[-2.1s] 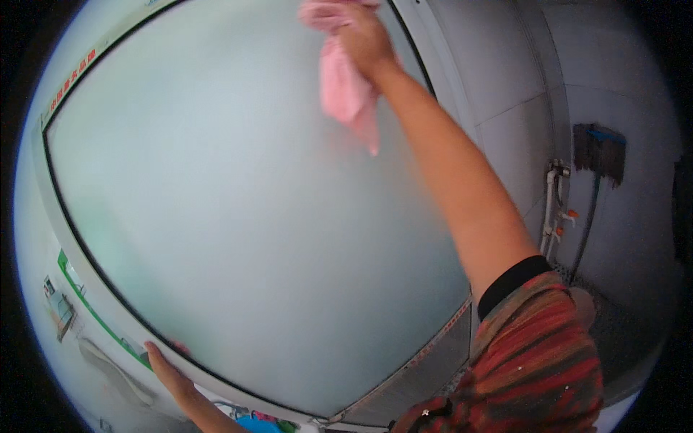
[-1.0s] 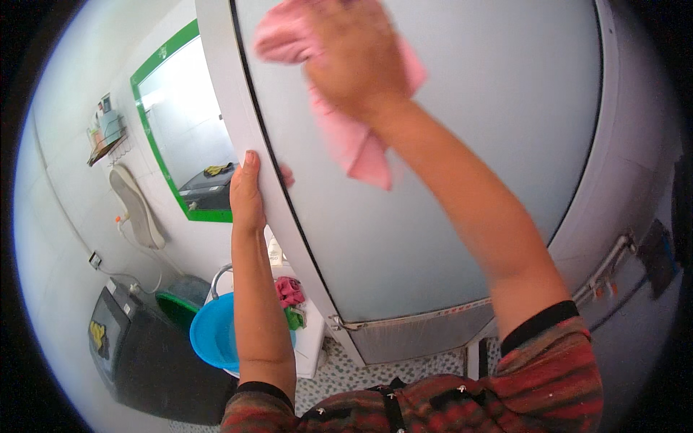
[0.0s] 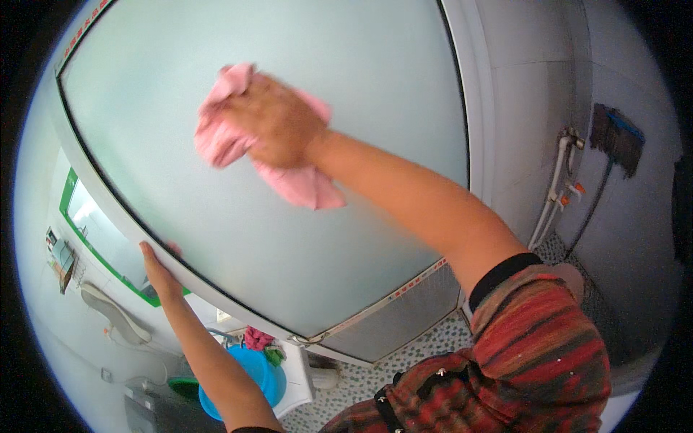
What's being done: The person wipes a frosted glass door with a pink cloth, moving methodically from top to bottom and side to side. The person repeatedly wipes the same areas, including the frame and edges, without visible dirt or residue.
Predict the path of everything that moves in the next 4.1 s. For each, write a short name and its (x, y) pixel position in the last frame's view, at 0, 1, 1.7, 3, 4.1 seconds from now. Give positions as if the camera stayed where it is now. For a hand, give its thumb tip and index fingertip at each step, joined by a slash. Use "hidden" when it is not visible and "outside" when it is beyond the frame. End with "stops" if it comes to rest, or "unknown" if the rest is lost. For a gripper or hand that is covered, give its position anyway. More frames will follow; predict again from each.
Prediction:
pink cloth: (254, 135) (311, 98) (223, 242) (392, 162) (357, 230)
right hand: (249, 133)/(213, 120) (309, 83)/(298, 52) (222, 258)/(199, 243) (396, 151)/(399, 121) (361, 241)/(344, 237)

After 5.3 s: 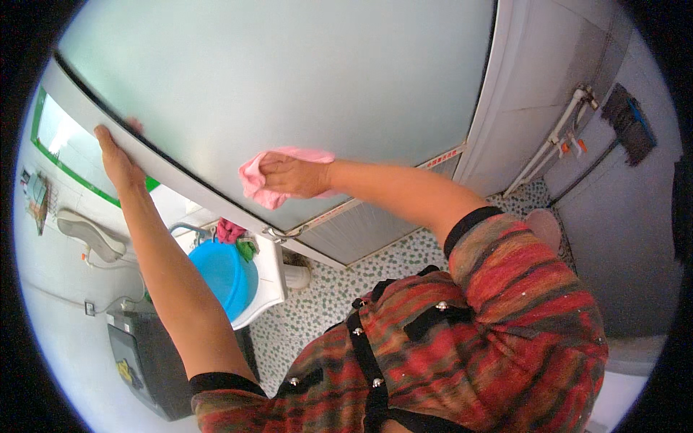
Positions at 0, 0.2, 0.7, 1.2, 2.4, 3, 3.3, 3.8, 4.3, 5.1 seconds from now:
pink cloth: (271, 176) (269, 179) (426, 98) (333, 127) (314, 150) (406, 115) (356, 132) (362, 137) (339, 128) (427, 103)
right hand: (279, 194)/(261, 192) (278, 194)/(268, 198) (425, 109)/(409, 101) (335, 146)/(317, 143) (315, 171)/(293, 168) (407, 129)/(386, 120) (362, 148)/(337, 140) (367, 153)/(345, 146) (349, 141)/(323, 136) (432, 113)/(415, 103)

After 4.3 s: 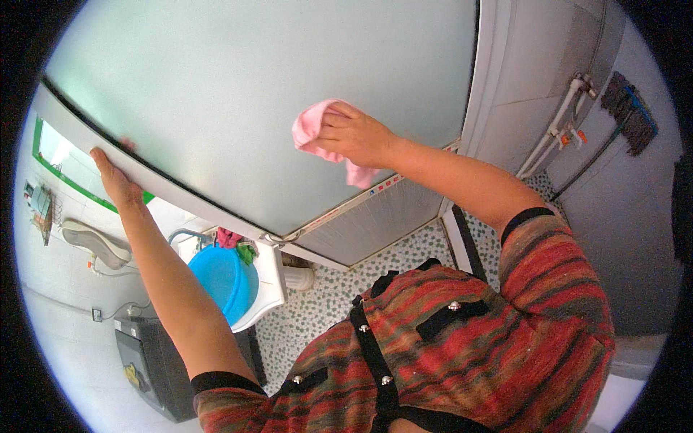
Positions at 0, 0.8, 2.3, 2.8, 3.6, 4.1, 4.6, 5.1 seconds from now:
pink cloth: (326, 134) (416, 103) (202, 169) (190, 174) (317, 221) (309, 223) (296, 227) (300, 227)
left hand: (95, 153)/(111, 139) (97, 152)/(114, 138) (104, 146)/(130, 132) (90, 156)/(116, 139) (94, 144)/(125, 136) (92, 147)/(125, 136) (93, 152)/(122, 139) (97, 158)/(117, 140)
right hand: (336, 147)/(310, 143) (421, 113)/(403, 104) (193, 166)/(170, 164) (128, 154)/(110, 151) (318, 237)/(306, 233) (311, 239)/(296, 233) (300, 243)/(284, 237) (305, 242)/(296, 237)

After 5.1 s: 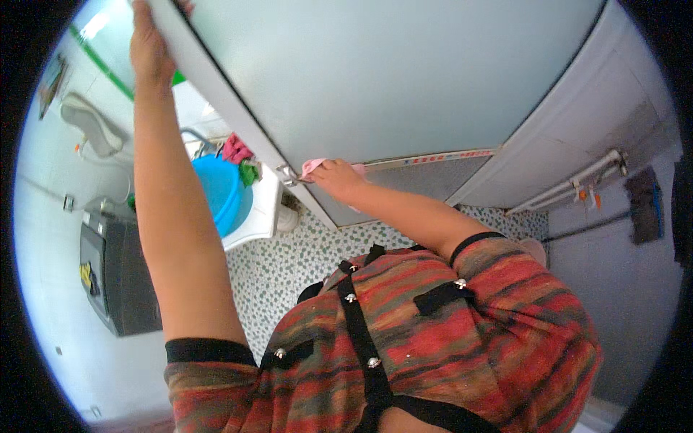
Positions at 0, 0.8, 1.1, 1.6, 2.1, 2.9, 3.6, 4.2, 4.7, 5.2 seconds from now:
pink cloth: (322, 168) (472, 146) (383, 137) (413, 146) (394, 142) (451, 140) (385, 144) (368, 149) (391, 159) (374, 157)
left hand: (138, 12)/(169, 1) (138, 8)/(159, 1) (140, 8)/(162, 0) (139, 9)/(163, 1) (139, 8)/outside (138, 9)/(159, 2) (131, 19)/(153, 9) stops
right hand: (321, 184)/(313, 177) (462, 151)/(463, 132) (379, 156)/(371, 135) (414, 155)/(410, 140) (393, 158)/(389, 133) (449, 155)/(454, 127) (392, 159)/(384, 139) (365, 158)/(359, 138) (391, 172)/(388, 154) (373, 168)/(372, 146)

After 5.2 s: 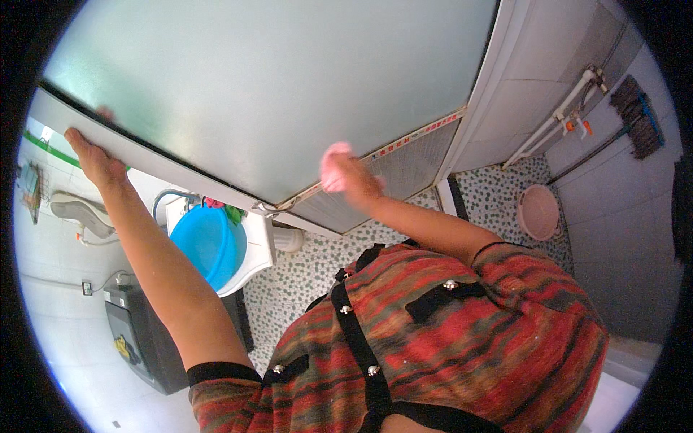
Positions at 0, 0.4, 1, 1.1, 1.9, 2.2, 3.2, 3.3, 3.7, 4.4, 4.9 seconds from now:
pink cloth: (337, 167) (325, 168) (334, 181) (322, 196) (347, 185) (320, 207) (346, 182) (372, 163) (327, 184) (376, 162) (326, 197)
right hand: (340, 177)/(331, 156) (337, 178)/(321, 168) (335, 179)/(333, 169) (324, 190)/(320, 178) (345, 179)/(341, 168) (323, 189)/(316, 182) (348, 160)/(341, 154) (371, 148)/(365, 140) (324, 169)/(318, 163) (373, 149)/(368, 138) (324, 172)/(318, 167)

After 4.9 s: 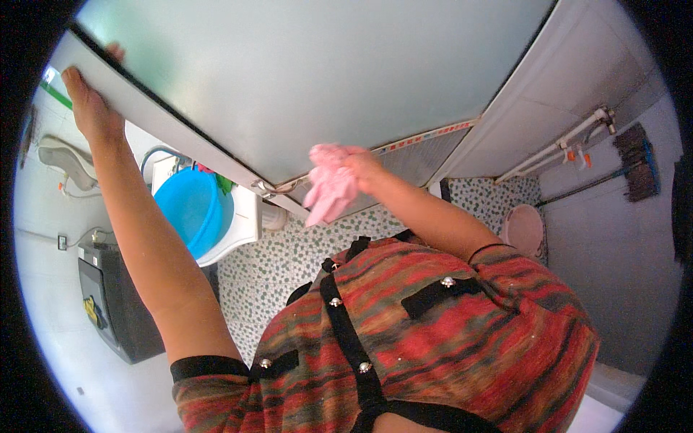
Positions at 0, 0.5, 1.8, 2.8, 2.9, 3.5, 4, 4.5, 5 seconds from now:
pink cloth: (330, 182) (328, 174) (416, 133) (415, 115) (403, 111) (416, 125) (467, 59) (421, 103) (415, 132)
left hand: (72, 73)/(99, 46) (74, 74)/(101, 47) (61, 98)/(87, 71) (71, 78)/(93, 58) (63, 89)/(85, 67) (66, 75)/(86, 59) (62, 89)/(82, 71) (61, 91)/(82, 71) (63, 81)/(83, 65)
right hand: (333, 156)/(328, 150) (325, 156)/(319, 149) (422, 121)/(426, 115) (410, 115)/(420, 101) (408, 112)/(422, 89) (420, 108)/(426, 103) (465, 60)/(485, 49) (424, 71)/(436, 72) (428, 106)/(428, 104)

